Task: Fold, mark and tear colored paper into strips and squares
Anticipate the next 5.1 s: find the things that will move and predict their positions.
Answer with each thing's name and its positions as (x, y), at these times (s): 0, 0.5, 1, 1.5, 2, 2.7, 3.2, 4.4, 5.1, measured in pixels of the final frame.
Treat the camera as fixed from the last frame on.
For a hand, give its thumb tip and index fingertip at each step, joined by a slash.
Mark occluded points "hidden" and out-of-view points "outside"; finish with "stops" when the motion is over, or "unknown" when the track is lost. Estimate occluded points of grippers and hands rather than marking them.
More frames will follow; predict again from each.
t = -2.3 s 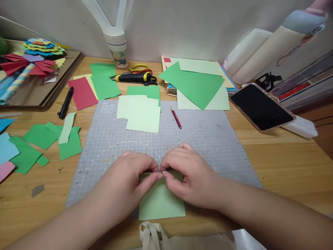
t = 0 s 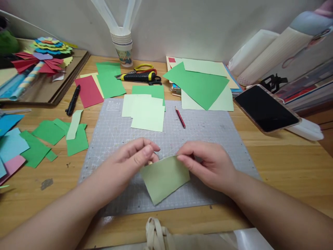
light green paper square with a torn edge: (165, 178) (167, 187) (166, 189) (166, 175) (169, 184) (166, 182) (167, 191) (163, 188) (155, 172)
left hand: (161, 151)/(160, 154) (163, 173)/(166, 167) (165, 163)/(159, 163) (159, 152)/(154, 155) (157, 152)/(159, 150) (166, 166)/(167, 171) (166, 169)/(165, 176) (162, 168)/(161, 176) (155, 154)/(147, 163)
right hand: (179, 158)/(178, 164) (167, 172)/(176, 171) (168, 165)/(172, 170) (174, 153)/(171, 151) (182, 160)/(174, 161) (172, 168)/(171, 172) (174, 173)/(175, 181) (175, 171)/(175, 177) (188, 145)/(192, 153)

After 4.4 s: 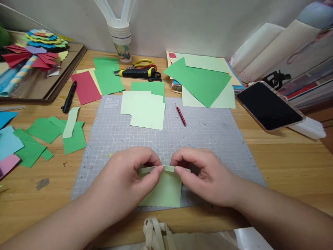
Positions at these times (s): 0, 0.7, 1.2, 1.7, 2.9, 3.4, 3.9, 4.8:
light green paper square with a torn edge: (163, 188) (154, 172) (172, 183) (175, 164) (171, 166) (172, 161) stops
left hand: (162, 168)/(160, 175) (154, 152)/(146, 163) (162, 162)/(160, 151) (157, 150)/(154, 138) (144, 157)/(153, 143) (147, 162)/(155, 148) (140, 167)/(154, 148) (138, 185)/(153, 160)
right hand: (175, 170)/(175, 176) (189, 143)/(192, 151) (174, 173)/(170, 172) (178, 145)/(181, 147) (183, 146)/(184, 143) (188, 145)/(186, 139) (187, 149)/(186, 144) (190, 163)/(189, 152)

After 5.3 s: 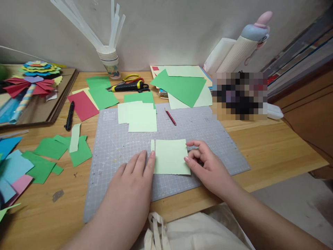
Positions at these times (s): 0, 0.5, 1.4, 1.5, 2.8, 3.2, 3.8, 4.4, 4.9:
light green paper square with a torn edge: (171, 157) (171, 158) (167, 83) (167, 79) (141, 112) (150, 124) (153, 125) (154, 134) (156, 125)
narrow light green paper strip: (153, 149) (154, 156) (154, 164) (154, 164) hidden (93, 149) stops
light green paper squares: (143, 118) (143, 118) (143, 118) (143, 118) (147, 128) (157, 131) hidden hidden hidden
light green paper square: (127, 112) (127, 112) (127, 112) (127, 112) (127, 112) (127, 112) (127, 112) (132, 113) (130, 107)
left hand: (140, 182)/(153, 156) (152, 187)/(155, 167) (161, 144)/(157, 140) (158, 145)/(154, 144) (139, 109)/(134, 113) (145, 121)/(141, 119) (154, 125)/(145, 112) (124, 104)/(118, 104) (129, 102)/(124, 102)
right hand: (186, 157)/(185, 148) (187, 163)/(185, 156) (190, 91)/(182, 92) (187, 92)/(181, 90) (160, 132)/(154, 130) (161, 119)/(156, 116) (156, 128)/(153, 123) (157, 133)/(154, 135) (160, 124)/(159, 126)

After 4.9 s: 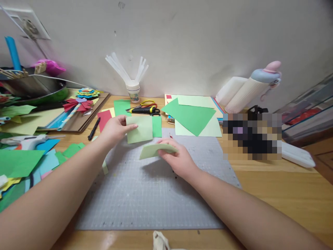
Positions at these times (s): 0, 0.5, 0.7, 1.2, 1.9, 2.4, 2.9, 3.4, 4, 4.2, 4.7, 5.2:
light green paper square with a torn edge: (155, 151) (157, 145) (156, 151) (153, 153) (151, 155) (166, 140) (164, 151) (152, 142) (151, 146) (150, 146) (151, 144) (150, 143)
light green paper square: (139, 129) (150, 142) hidden hidden hidden hidden hidden hidden hidden hidden hidden hidden
dark green paper squares: (156, 126) (156, 126) (156, 126) (156, 126) (152, 124) (139, 136) (147, 152) (148, 152) (151, 148) (152, 149) (152, 147) (152, 146)
left hand: (139, 125)/(136, 124) (132, 136)/(146, 138) (134, 141)/(150, 140) (142, 126)/(136, 125) (153, 129)/(144, 121) (137, 137)/(140, 134) (149, 150)/(152, 145) (149, 153)/(150, 144) (148, 153)/(145, 141) (147, 152)/(149, 146) stops
right hand: (159, 151)/(158, 151) (161, 149)/(171, 126) (156, 153)/(156, 137) (156, 155)/(151, 154) (155, 156)/(150, 155) (165, 141)/(165, 138) (159, 144)/(153, 148) (153, 153)/(160, 138) (150, 157)/(147, 150) (160, 155)/(155, 145) (164, 153)/(160, 142) (162, 153)/(159, 144)

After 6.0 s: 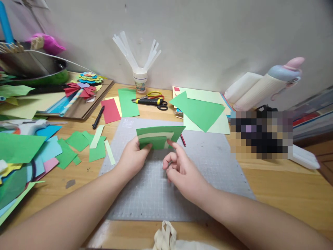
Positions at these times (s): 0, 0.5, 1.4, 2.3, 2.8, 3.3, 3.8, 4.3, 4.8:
light green paper square with a torn edge: (157, 135) (157, 135) (165, 134) (153, 117) (155, 113) (157, 116) stops
dark green paper squares: (158, 138) (158, 138) (165, 143) (151, 125) (153, 117) stops
large dark green paper sheet: (200, 112) (200, 112) (200, 112) (200, 112) (199, 108) (198, 109) (197, 102) (202, 104) (203, 104)
large light green paper sheet: (213, 127) (213, 127) (213, 127) (213, 127) (213, 127) (213, 127) (213, 127) (213, 127) (212, 114)
left hand: (155, 143)/(156, 139) (155, 143)/(156, 137) (158, 146)/(157, 138) (141, 132)/(141, 126) (150, 118)/(147, 115) (151, 122)/(150, 112) (153, 126)/(156, 121) stops
right hand: (167, 172)/(165, 142) (164, 171)/(162, 144) (167, 147)/(166, 144) (183, 132)/(181, 129) (200, 122)/(207, 112) (191, 124)/(199, 111) (196, 108)/(198, 104) (191, 119)/(184, 110) (189, 106)/(192, 103)

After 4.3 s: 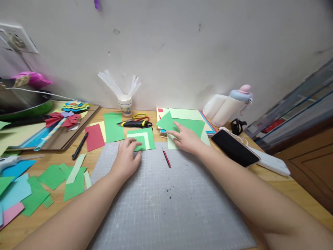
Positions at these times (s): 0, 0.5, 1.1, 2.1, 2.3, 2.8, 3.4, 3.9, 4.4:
large dark green paper sheet: (182, 126) (184, 125) (186, 105) (191, 102) (190, 103) (191, 126) (188, 135) stops
large light green paper sheet: (182, 142) (194, 133) (189, 118) (195, 116) (193, 116) (205, 138) (195, 148) stops
wide pale yellow paper strip: hidden hidden (172, 116) (175, 116) (175, 115) (155, 173) (138, 196) (127, 216) (153, 214)
short red pencil: (166, 158) (166, 158) (166, 158) (166, 158) (166, 158) (166, 158) (157, 160) (160, 169) (166, 185)
left hand: (140, 151)/(142, 146) (139, 152)/(142, 146) (168, 135)/(171, 127) (168, 120)/(166, 116) (168, 116)/(168, 115) (130, 210)/(151, 200) (115, 232)/(125, 229) (110, 242)/(123, 238) (89, 202)/(96, 180)
right hand: (175, 139)/(168, 131) (173, 127)/(175, 124) (194, 117)/(190, 111) (199, 114)/(196, 109) (198, 115)/(194, 110) (176, 131)/(175, 126) (159, 160)/(157, 159) (135, 198)/(139, 182) (147, 189)/(158, 184)

